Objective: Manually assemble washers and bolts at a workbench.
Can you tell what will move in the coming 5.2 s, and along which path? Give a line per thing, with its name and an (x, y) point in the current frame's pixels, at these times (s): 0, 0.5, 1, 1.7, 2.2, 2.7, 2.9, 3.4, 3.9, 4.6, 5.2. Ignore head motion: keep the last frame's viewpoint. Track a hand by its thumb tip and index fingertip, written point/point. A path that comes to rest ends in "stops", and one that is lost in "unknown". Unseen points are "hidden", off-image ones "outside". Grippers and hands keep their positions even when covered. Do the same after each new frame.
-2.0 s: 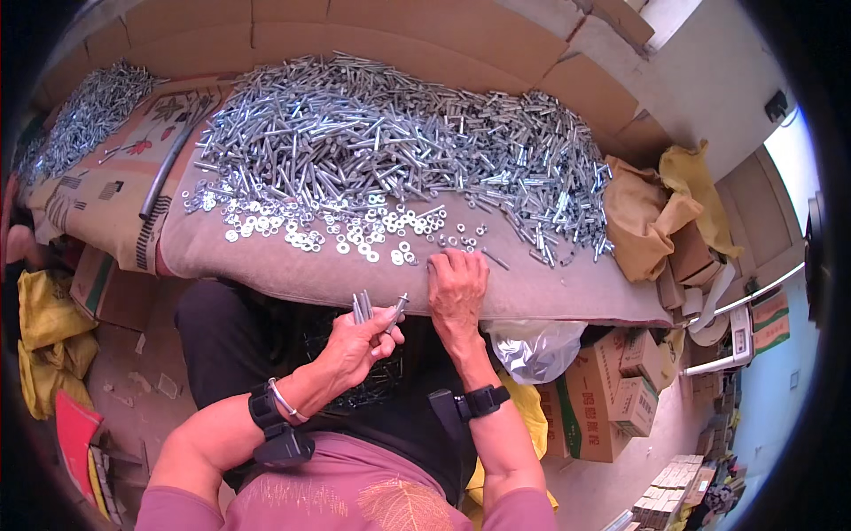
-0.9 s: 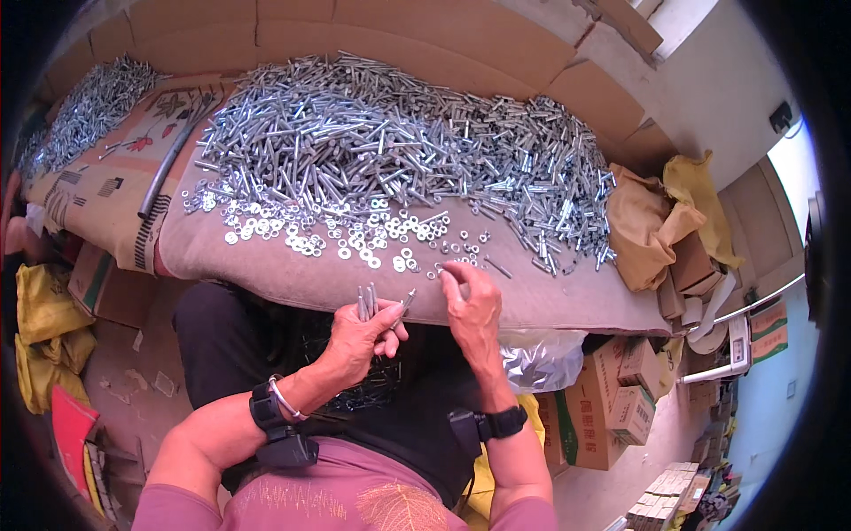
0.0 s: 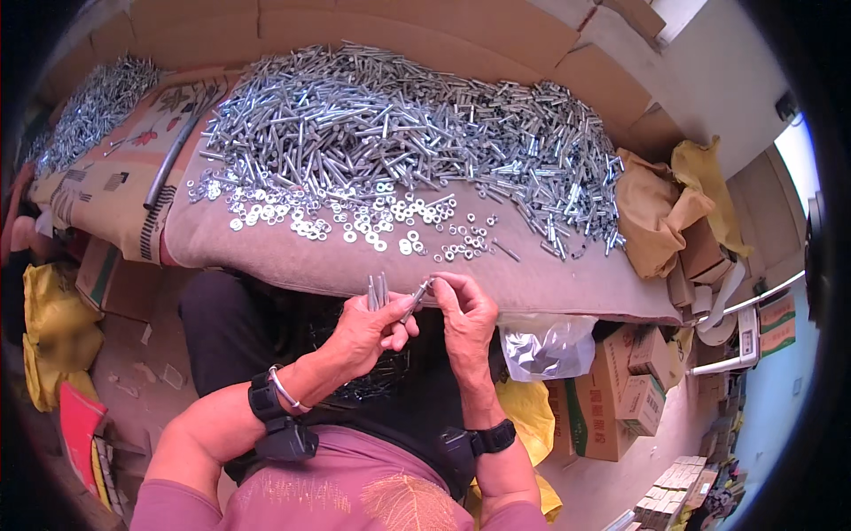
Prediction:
bunch of steel bolts: (378, 292) (375, 310) (375, 322) (362, 318) (376, 333) (357, 320) (361, 323) (322, 299) (315, 300) (358, 311) (356, 318)
steel anchor bolt: (418, 297) (414, 319) (402, 327) (395, 326) (396, 327) (376, 336) hidden hidden hidden hidden hidden
steel anchor bolt: hidden hidden hidden hidden hidden hidden hidden (356, 289) (352, 292) (402, 310) (388, 322)
metal expansion sleeve: hidden hidden hidden hidden hidden hidden hidden hidden hidden (426, 269) (389, 314)
small hex nut: (431, 280) (429, 299) (413, 319) (407, 317) (396, 321) (384, 324) hidden hidden hidden hidden hidden
left hand: (404, 296)/(412, 304) (401, 315)/(414, 327) (396, 330)/(394, 336) (386, 329)/(387, 338) (389, 334)/(385, 343) (374, 326)/(375, 335) (384, 332)/(382, 352) (344, 299)/(360, 303) (339, 296)/(351, 304) (389, 316)/(399, 315) (380, 314)/(393, 319)
right hand: (435, 284)/(434, 279) (434, 303)/(432, 295) (418, 318)/(416, 307) (411, 320)/(411, 311) (404, 301)/(403, 305) (392, 339)/(395, 321) (376, 320)/(380, 306) (381, 248)/(384, 243) (406, 176)/(403, 176) (433, 281)/(435, 260) (398, 324)/(411, 289)

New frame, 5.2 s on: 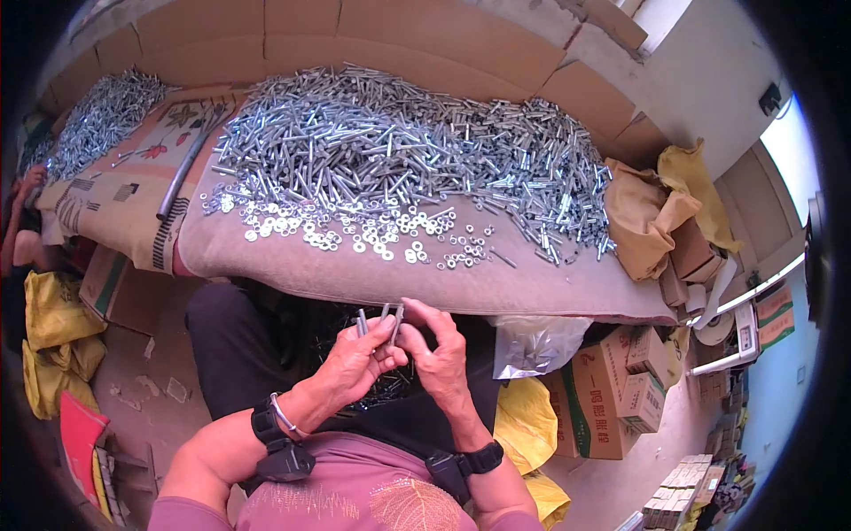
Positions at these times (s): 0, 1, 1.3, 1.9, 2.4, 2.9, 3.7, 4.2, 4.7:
bunch of steel bolts: (366, 323) (378, 305) (385, 309) (382, 309) (379, 304) (395, 304) (382, 299) (391, 306) (382, 320)
steel anchor bolt: (396, 325) (411, 299) (421, 302) (418, 304) (413, 300) (430, 303) (416, 295) (427, 307) (419, 324)
metal expansion sleeve: (398, 319) (408, 304) (420, 306) (417, 308) (411, 303) (429, 305) (415, 298) (426, 310) (418, 325)
flat steel washer: hidden hidden (425, 293) (421, 299) (416, 292) (434, 298) (420, 289) (432, 301) (426, 316)
small hex nut: hidden hidden hidden hidden hidden hidden hidden (435, 289) (429, 311)
left hand: (389, 318)/(400, 323) (403, 300)/(409, 309) (412, 306)/(420, 314) (408, 305)/(418, 314) (405, 301)/(413, 311) (421, 303)/(426, 314) (408, 297)/(412, 308) (417, 307)/(422, 320) (409, 324)/(417, 333)
right hand: (406, 327)/(417, 294) (439, 282)/(440, 277) (437, 295)/(439, 288) (433, 296)/(435, 290) (443, 275)/(448, 263) (443, 297)/(445, 291) (452, 265)/(457, 259) (443, 294)/(443, 288) (436, 316)/(436, 307)

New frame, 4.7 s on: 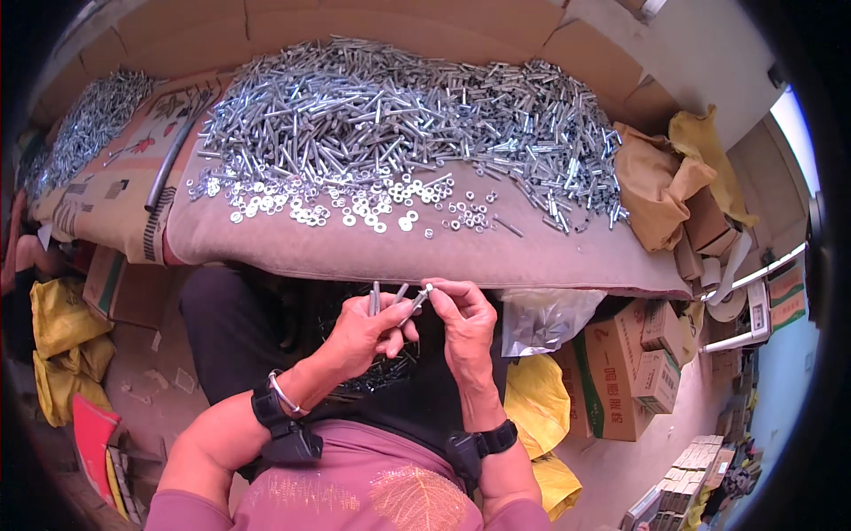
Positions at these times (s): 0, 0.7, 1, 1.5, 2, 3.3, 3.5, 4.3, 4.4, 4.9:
bunch of steel bolts: (378, 300) (367, 315) (364, 303) (382, 276) (385, 256) (365, 282) (363, 281) (362, 281) (355, 281) (347, 302)
steel anchor bolt: (418, 303) (394, 311) (397, 304) (414, 284) (425, 257) (398, 277) (399, 274) (394, 269) (389, 267) (379, 306)
metal expansion sleeve: (416, 304) (402, 305) (397, 306) (412, 285) (423, 259) (398, 279) (398, 277) (386, 294) (385, 296) (379, 306)
small hex nut: (428, 288) hidden hidden hidden (439, 243) (411, 264) (407, 268) (398, 259) (397, 258) hidden
left hand: (406, 303)/(416, 313) (388, 316)/(391, 321) (391, 307)/(393, 315) (410, 284)/(412, 287) (413, 255)/(415, 268) (389, 284)/(395, 287) (390, 282)/(394, 285) (385, 277)/(391, 277) (379, 274)/(386, 275) (368, 303)/(374, 310)
right hand: (435, 293)/(435, 284) (398, 286)/(402, 296) (407, 289)/(407, 289) (428, 265)/(427, 267) (448, 234)/(445, 239) (414, 265)/(424, 272) (417, 264)/(421, 265) (420, 242)/(392, 237) (427, 270)/(395, 260) (385, 314)/(391, 293)

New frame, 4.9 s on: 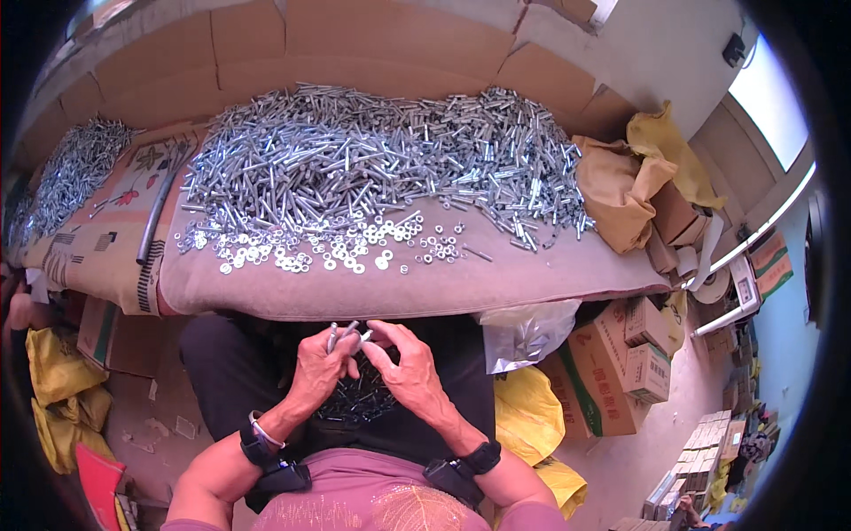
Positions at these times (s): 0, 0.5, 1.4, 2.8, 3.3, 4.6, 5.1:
bunch of steel bolts: (335, 337) (365, 333) (374, 313) (363, 305) (332, 316) (384, 330) (393, 328)
left hand: (354, 337)/(360, 342) (391, 331)/(403, 342) (398, 311)/(408, 315) (377, 295)/(399, 306) (333, 300)/(348, 295) (401, 341)/(403, 339) (414, 342)/(424, 339)
right hand: (371, 345)/(375, 325) (403, 317)/(399, 312) (465, 242)/(470, 234) (405, 215)/(406, 211) (356, 294)/(361, 287) (541, 248)/(552, 240) (520, 213)/(528, 204)

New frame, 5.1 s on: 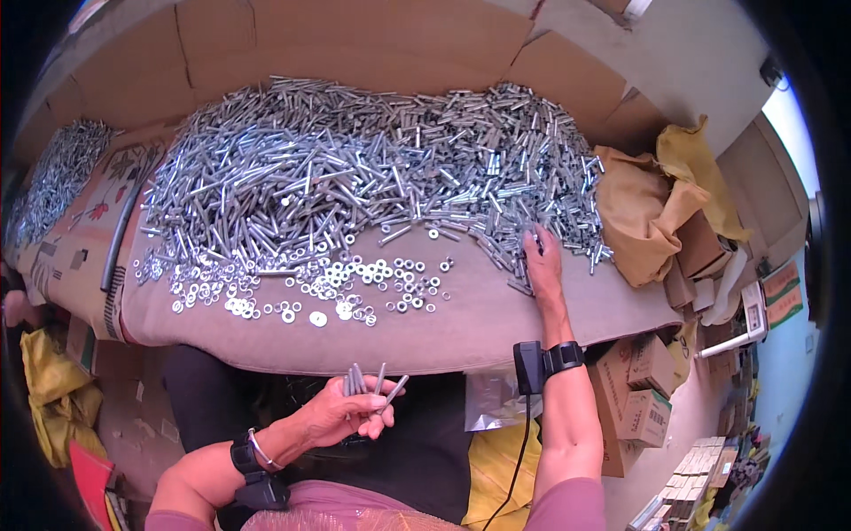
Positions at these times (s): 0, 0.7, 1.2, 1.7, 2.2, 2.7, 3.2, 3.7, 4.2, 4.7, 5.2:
bunch of steel bolts: (358, 381) (309, 390) (310, 396) (320, 394) (312, 396) (294, 394) (290, 378) (277, 365) (276, 366) (274, 375) (298, 408)
steel anchor bolt: (396, 389) (347, 401) (342, 408) (356, 406) (350, 409) (331, 398) (329, 377) (317, 363) (311, 367) (311, 374) (338, 423)
metal expansion sleeve: hidden hidden hidden hidden hidden hidden hidden hidden hidden (374, 330) (344, 419)
left hand: (380, 400)/(393, 394) (333, 410)/(350, 404) (330, 414)/(346, 411) (342, 413)/(359, 410) (335, 421)/(355, 410) (321, 407)/(337, 399) (317, 389)/(330, 379) (305, 373)/(315, 364) (297, 376)/(311, 364) (300, 384)/(311, 371) (326, 424)/(335, 418)
right hand: (526, 236)/(536, 224) (444, 305)/(461, 274) (425, 246)/(441, 219) (384, 248)/(403, 207) (362, 278)/(388, 227) (450, 283)/(468, 252) (441, 299)/(448, 277) (432, 257)/(435, 249) (427, 253)/(429, 246) (389, 331)/(387, 323) (353, 405)/(351, 401)

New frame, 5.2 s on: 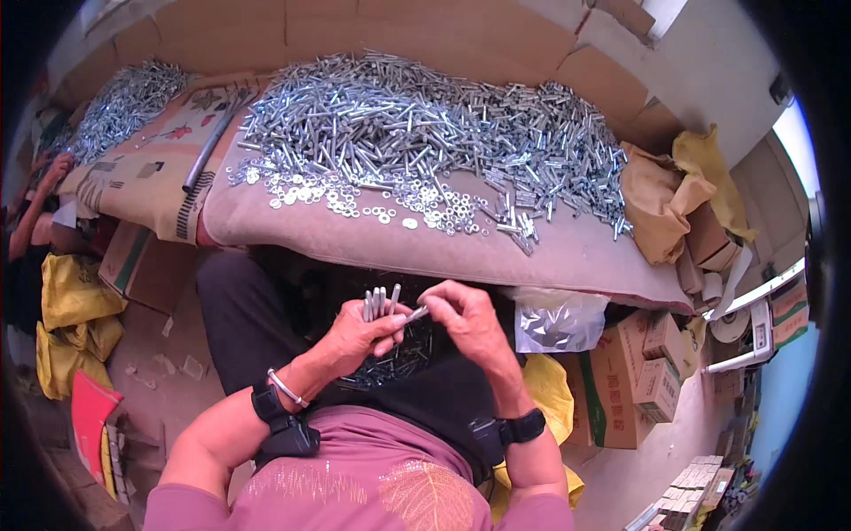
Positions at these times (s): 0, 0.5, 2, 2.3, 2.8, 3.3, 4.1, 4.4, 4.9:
bunch of steel bolts: (376, 303) (376, 293) (393, 272) (405, 267) (419, 270) (409, 261) (409, 257) (404, 261) (404, 276)
steel anchor bolt: (411, 319) (411, 293) (422, 273) (436, 268) (453, 269) (442, 264) (440, 264) (438, 266) (437, 287)
metal expansion sleeve: (418, 315) (414, 290) (421, 277) (435, 272) (451, 273) (441, 267) (438, 267) (436, 268) (437, 287)
flat steel washer: hidden hidden hidden hidden (459, 260) (447, 255) (446, 253) (444, 258) (445, 276)
left hand: (402, 317)/(407, 317) (399, 300)/(410, 298) (414, 273)/(421, 283) (427, 270)/(433, 277) (443, 276)/(447, 281) (434, 266)/(438, 276) (431, 262)/(435, 270) (429, 266)/(432, 275) (428, 286)/(432, 296)
right hand: (430, 299)/(426, 299) (411, 291)/(411, 285) (460, 257)/(463, 248) (456, 259)/(457, 250) (468, 266)/(466, 259) (465, 254)/(467, 247) (469, 230)/(474, 227) (463, 258)/(463, 254) (454, 274)/(454, 269)

